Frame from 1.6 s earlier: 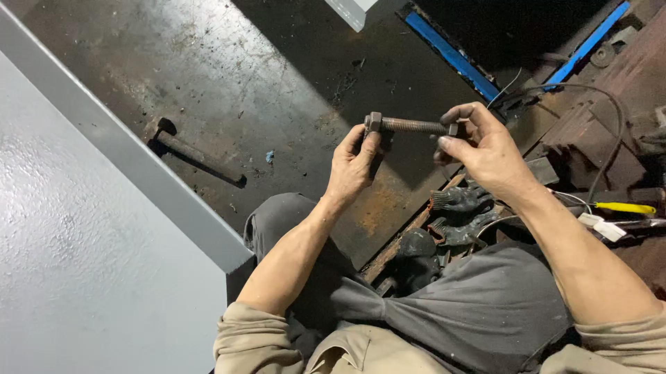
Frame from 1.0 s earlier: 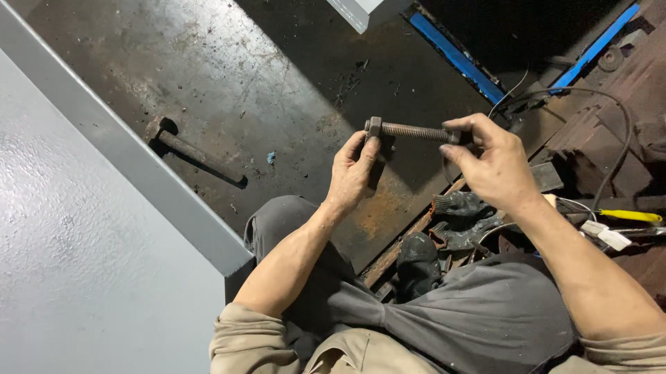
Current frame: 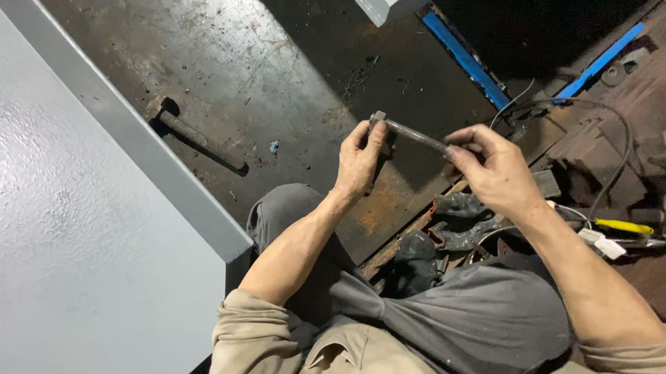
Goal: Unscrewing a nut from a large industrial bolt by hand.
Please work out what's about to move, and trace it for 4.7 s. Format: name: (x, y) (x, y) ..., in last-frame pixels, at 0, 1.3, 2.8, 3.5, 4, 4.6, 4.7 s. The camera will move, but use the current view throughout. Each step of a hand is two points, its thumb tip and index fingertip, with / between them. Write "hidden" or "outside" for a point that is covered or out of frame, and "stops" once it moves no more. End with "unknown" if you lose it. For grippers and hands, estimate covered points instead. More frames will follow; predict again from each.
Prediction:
large rusty hex bolt: (415, 135) (419, 131) (417, 119) (415, 119) (412, 121) stops
hex nut with dark steel plate: (376, 155) (378, 150) (376, 133) (374, 140) (375, 144) stops
left hand: (382, 127)/(390, 133) (381, 124)/(388, 131) (386, 112)/(387, 112) (376, 114)/(383, 118) (377, 114)/(386, 122) (380, 114)/(387, 126) (379, 114)/(385, 129)
right hand: (453, 152)/(447, 145) (446, 149)/(446, 135) (457, 129)/(448, 128) (446, 132)/(442, 127) (441, 137)/(443, 129) (442, 136)/(442, 129) (449, 129)/(440, 134)

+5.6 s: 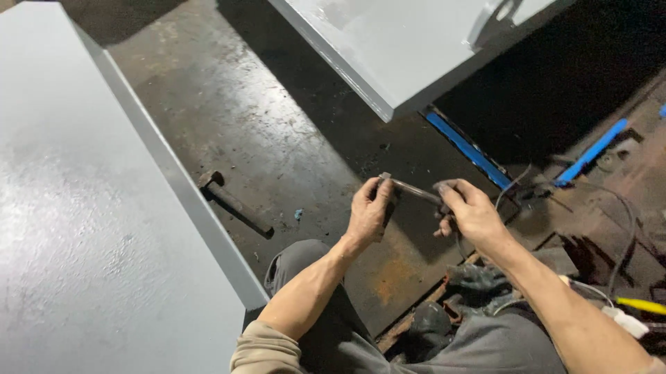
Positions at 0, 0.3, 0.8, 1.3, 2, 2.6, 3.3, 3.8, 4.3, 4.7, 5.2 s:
large rusty hex bolt: (414, 191) (412, 186) (412, 187) (418, 186) (417, 191) (434, 197) (365, 222) (390, 211) (404, 206) (417, 202) (436, 196)
hex nut with dark steel plate: (386, 206) (384, 205) (386, 206) (389, 204) (388, 209) (402, 219) (346, 244) (366, 226) (382, 222) (389, 220) (405, 209)
left hand: (389, 184)/(394, 191) (388, 179)/(394, 187) (390, 181)/(396, 187) (392, 179)/(397, 189) (390, 185)/(396, 194) (397, 190)/(408, 202) (333, 220)/(345, 226) (357, 205)/(368, 200) (376, 200)/(380, 211) (384, 192)/(388, 202) (392, 186)/(403, 194)
right hand: (442, 191)/(436, 191) (440, 195)/(436, 189) (442, 193)/(440, 187) (448, 190)/(441, 190) (433, 208)/(438, 186) (463, 198)/(458, 196) (387, 228)/(387, 215) (432, 231)/(427, 231) (444, 229)/(438, 239) (458, 218)/(451, 233) (458, 202)/(464, 195)

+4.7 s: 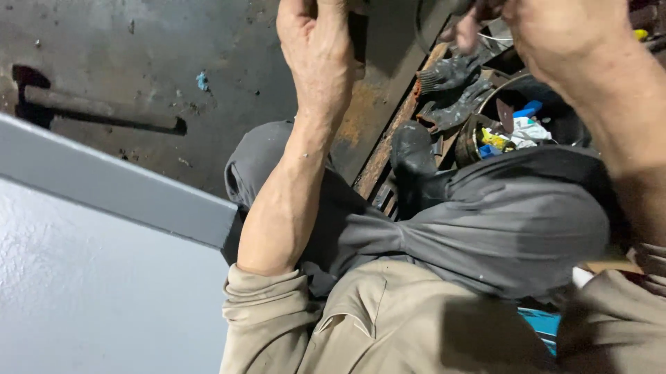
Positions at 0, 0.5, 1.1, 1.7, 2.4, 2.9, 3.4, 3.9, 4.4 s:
large rusty hex bolt: outside outside outside outside outside outside outside (368, 3) outside
hex nut with dark steel plate: (356, 35) outside (368, 35) (371, 38) (347, 48) (348, 57) (346, 58) (341, 60) (340, 59)
left hand: outside/(344, 0) outside outside outside outside/(334, 9) (321, 4)/(341, 19) (315, 2)/(332, 17) (311, 2)/(328, 10) outside/(329, 5)
right hand: outside/(472, 13) outside outside outside (424, 1)/outside (419, 9)/outside (411, 14)/outside (407, 9)/outside outside

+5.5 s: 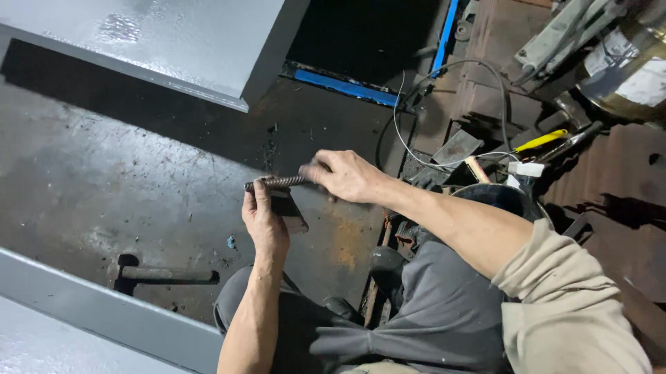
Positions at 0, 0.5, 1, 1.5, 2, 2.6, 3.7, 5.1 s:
large rusty hex bolt: (283, 182) (286, 184) (281, 188) (289, 188) (303, 182) (314, 182) (308, 183) (311, 177)
hex nut with dark steel plate: (283, 208) (279, 208) (290, 218) (314, 229) (318, 233) (315, 239) (314, 236) (312, 233)
left hand: (256, 186)/(268, 182) (251, 185)/(259, 179) (257, 186)/(276, 187) (278, 182)/(308, 196) (322, 196)/(330, 200) (323, 198)/(323, 195) (319, 194)/(326, 200) (312, 190)/(324, 196)
right hand: (307, 168)/(324, 181) (305, 199)/(308, 175) (298, 200)/(305, 182) (293, 197)/(298, 180) (314, 185)/(299, 166) (312, 188)/(325, 168) (307, 185)/(310, 168) (313, 186)/(321, 166)

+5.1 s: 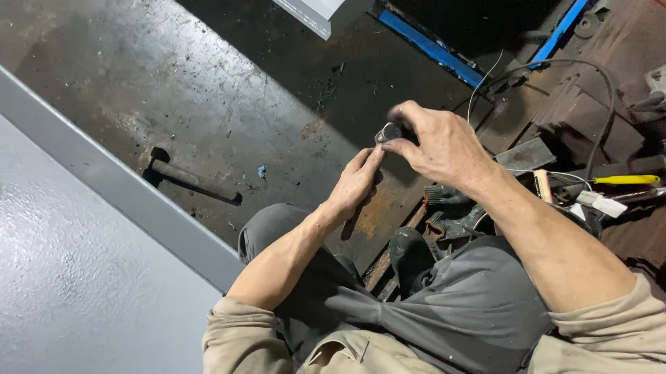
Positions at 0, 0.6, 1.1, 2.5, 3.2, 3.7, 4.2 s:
right hand: (389, 143)/(404, 123) (392, 143)/(383, 111) (387, 152)/(379, 117) (382, 142)/(387, 126) (384, 141)/(389, 108) (381, 142)/(398, 120) (385, 142)/(402, 125)

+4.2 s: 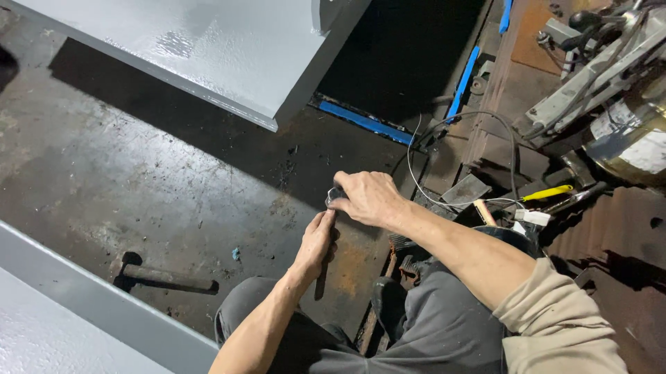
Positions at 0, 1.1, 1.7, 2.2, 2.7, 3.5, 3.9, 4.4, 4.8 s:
right hand: (334, 203)/(346, 188) (333, 207)/(345, 191) (333, 207)/(328, 180) (331, 205)/(332, 181) (333, 207)/(340, 183) (332, 205)/(332, 180) (334, 205)/(334, 189) (332, 210)/(326, 185) (332, 204)/(346, 190)

